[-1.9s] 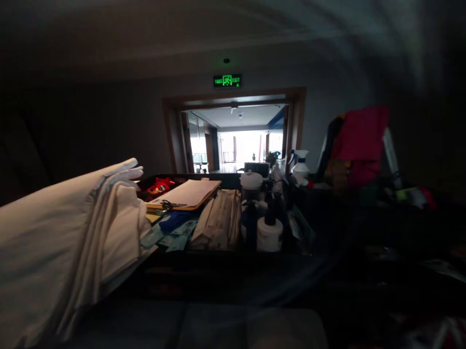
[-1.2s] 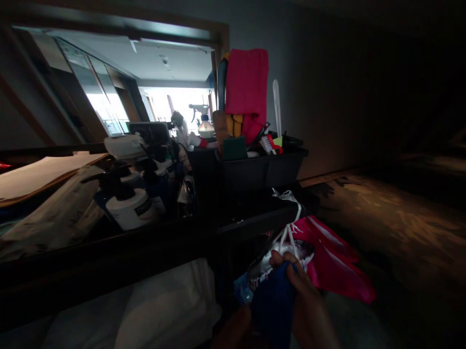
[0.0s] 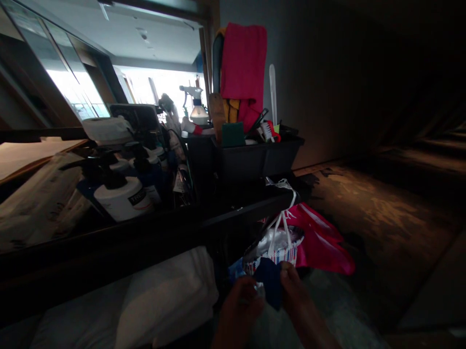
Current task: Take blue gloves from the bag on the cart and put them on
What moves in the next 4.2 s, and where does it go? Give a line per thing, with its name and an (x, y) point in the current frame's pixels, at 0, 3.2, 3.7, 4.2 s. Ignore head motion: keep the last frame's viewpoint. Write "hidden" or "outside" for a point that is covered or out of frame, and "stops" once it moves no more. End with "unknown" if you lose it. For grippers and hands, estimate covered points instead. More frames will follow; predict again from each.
blue rubber glove: (268, 280) hidden (288, 287) (285, 281)

